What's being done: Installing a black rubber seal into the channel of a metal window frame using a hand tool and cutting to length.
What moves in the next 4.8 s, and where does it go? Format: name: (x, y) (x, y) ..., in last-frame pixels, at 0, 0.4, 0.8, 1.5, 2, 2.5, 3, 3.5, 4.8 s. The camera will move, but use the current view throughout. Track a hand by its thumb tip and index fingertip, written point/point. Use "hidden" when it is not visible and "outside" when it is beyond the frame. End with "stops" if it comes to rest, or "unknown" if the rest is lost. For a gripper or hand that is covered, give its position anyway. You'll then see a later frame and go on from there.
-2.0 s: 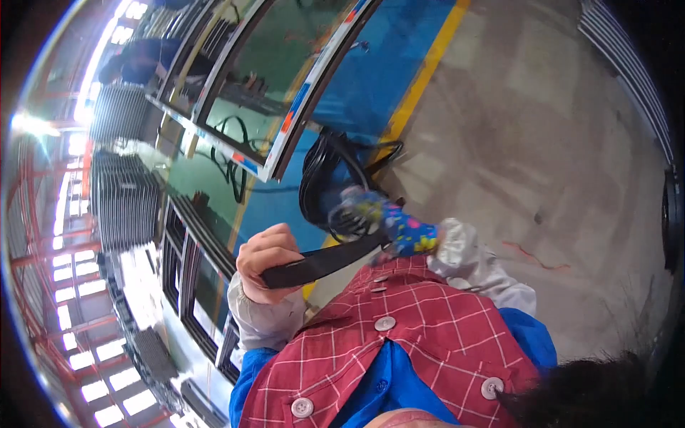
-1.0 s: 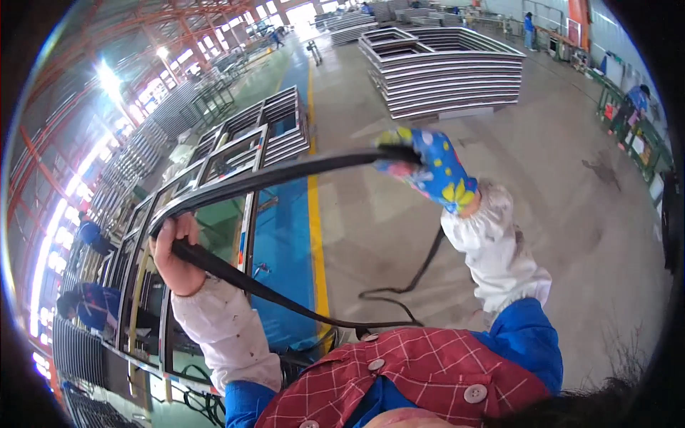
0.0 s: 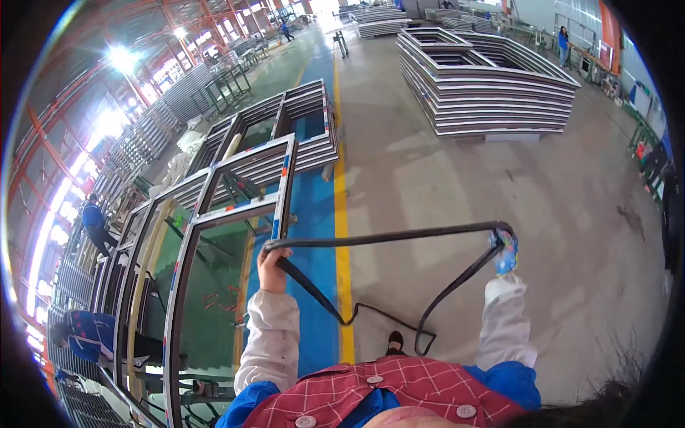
black rubber seal loop: (385, 236) (384, 218) (352, 266) (328, 304) (292, 283) (298, 270) (241, 228) (261, 311) (213, 223)
left hand: (279, 250)/(280, 248) (308, 251)/(306, 250) (300, 285)/(300, 288) (315, 330)/(315, 332) (295, 322)/(295, 323) (302, 324)/(301, 323) (223, 280)/(223, 280) (218, 335)/(218, 332) (196, 241)/(202, 239)
right hand: (500, 232)/(497, 231) (470, 232)/(468, 232) (423, 280)/(423, 278) (354, 311)/(356, 309) (309, 292)/(313, 289) (300, 276)/(305, 271) (269, 250)/(273, 245) (276, 322)/(286, 327) (225, 219)/(228, 217)

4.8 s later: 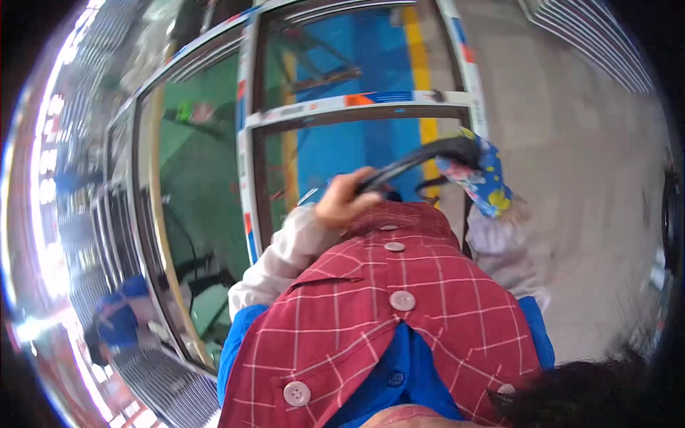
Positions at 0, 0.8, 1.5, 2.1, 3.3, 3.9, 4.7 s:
black rubber seal loop: (412, 159) (465, 120) (480, 119) (479, 122) (481, 129) (483, 131) (473, 144)
left hand: (379, 201)/(384, 189) (429, 163)/(429, 169) (459, 168)/(455, 172) (489, 184)/(482, 187) (489, 191)/(482, 195) (487, 201)/(481, 207) (461, 170)/(462, 178)
right hand: (450, 161)/(442, 150) (453, 235)/(454, 226) (464, 226)/(466, 222) (471, 236)/(480, 238) (490, 154)/(504, 156) (487, 173)/(514, 152) (490, 180)/(514, 165)

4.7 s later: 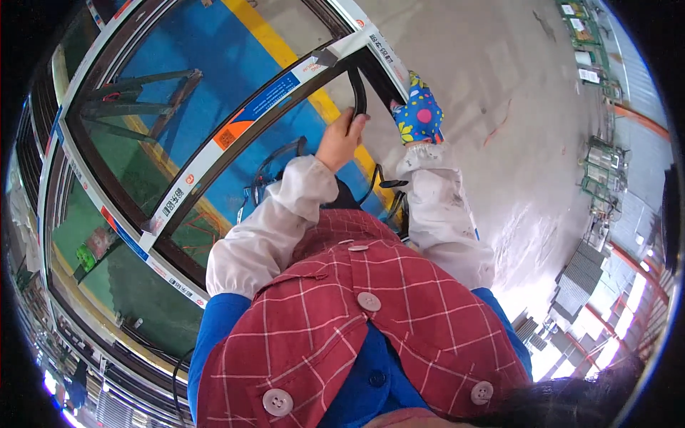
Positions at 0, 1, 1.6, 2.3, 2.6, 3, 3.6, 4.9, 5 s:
black rubber seal loop: (356, 80) (363, 78) (362, 74) (357, 75) (358, 75) (358, 73) (355, 82) (303, 81) (303, 83)
left hand: (361, 116)/(364, 122) (393, 110)/(387, 114) (392, 115)/(388, 122) (390, 116)/(387, 124) (389, 117)/(386, 123) (389, 115)/(385, 119) (378, 111)/(372, 114) (310, 91)/(304, 78) (316, 100)/(313, 109)
right hand: (393, 104)/(412, 77) (406, 108)/(412, 93) (402, 110)/(410, 94) (386, 107)/(400, 98) (386, 107)/(399, 99) (384, 102)/(400, 94) (368, 84)/(384, 72) (321, 47)/(320, 37) (320, 40)/(316, 31)

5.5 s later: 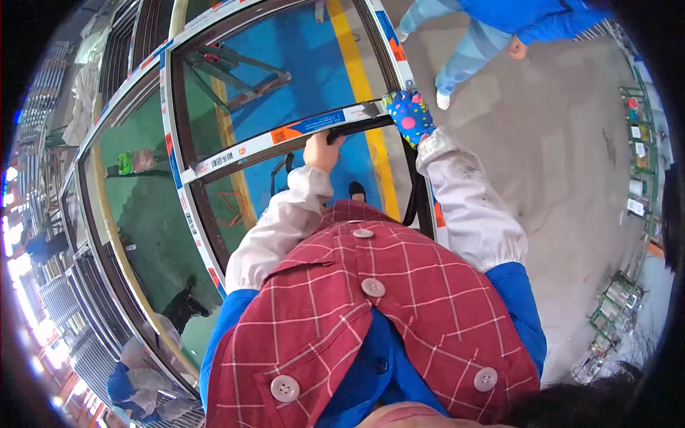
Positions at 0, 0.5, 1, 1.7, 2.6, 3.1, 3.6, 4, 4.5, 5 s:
black rubber seal loop: (362, 125) (362, 128) (360, 122) (349, 123) (344, 125) (318, 134) (332, 119) (294, 144) (237, 158) (201, 236)
left hand: (344, 139)/(335, 136) (350, 144)/(346, 145) (348, 131)/(345, 131) (351, 129)/(348, 129) (351, 134)/(350, 131) (306, 164)/(305, 157) (303, 155)/(295, 148) (230, 180)/(216, 159) (229, 223)/(235, 229) (244, 342)/(227, 329)
right hand: (393, 109)/(390, 102) (389, 105)/(380, 92) (386, 116)/(377, 93) (369, 113)/(364, 94) (354, 123)/(345, 98) (355, 106)/(348, 88) (343, 170)/(343, 159) (286, 168)/(274, 172) (288, 146)/(280, 156) (268, 187)/(265, 188)

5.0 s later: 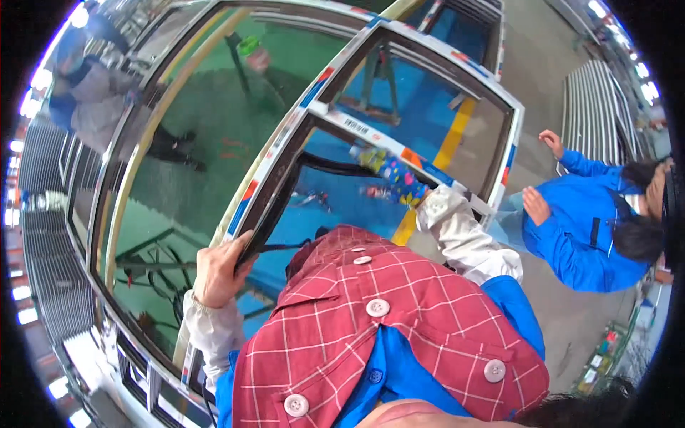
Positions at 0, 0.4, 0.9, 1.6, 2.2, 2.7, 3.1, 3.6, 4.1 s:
black rubber seal loop: (302, 160) (313, 126) (322, 116) (333, 131) stops
left hand: (247, 261)/(248, 238) (309, 190)/(309, 175) (328, 164)/(326, 156) (367, 137)/(362, 140) (362, 135)/(357, 139) (365, 137)/(359, 141) (369, 137)/(364, 141) (369, 134)/(364, 138) (374, 142)/(374, 140)
right hand: (369, 180)/(359, 180) (362, 175)/(354, 165) (362, 145)/(365, 139) (381, 145)/(387, 126) (376, 142)/(381, 122) (379, 141)/(384, 123) (380, 143)/(389, 126) (380, 142)/(389, 124) (377, 130)/(383, 113)

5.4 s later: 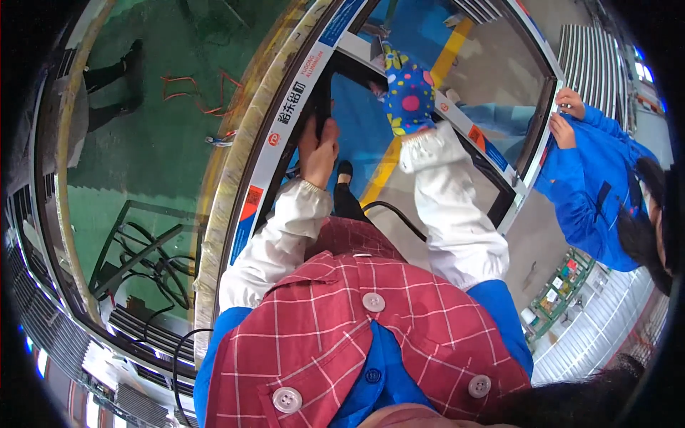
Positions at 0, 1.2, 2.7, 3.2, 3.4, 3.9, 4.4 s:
black rubber seal loop: (322, 98) (338, 93) (312, 161) (291, 260) (305, 342) (275, 387) outside
left hand: (330, 122)/(329, 111) (345, 104)/(349, 108) (333, 197)/(331, 197) (293, 306)/(286, 302) (305, 354)/(297, 355) (353, 379)/(357, 401) (332, 401)/(332, 398)
right hand: (379, 83)/(393, 53) (359, 51)/(363, 26) (325, 92)/(290, 85) (275, 223)/(224, 210) (251, 332)/(268, 321) (301, 402)/(300, 396) outside

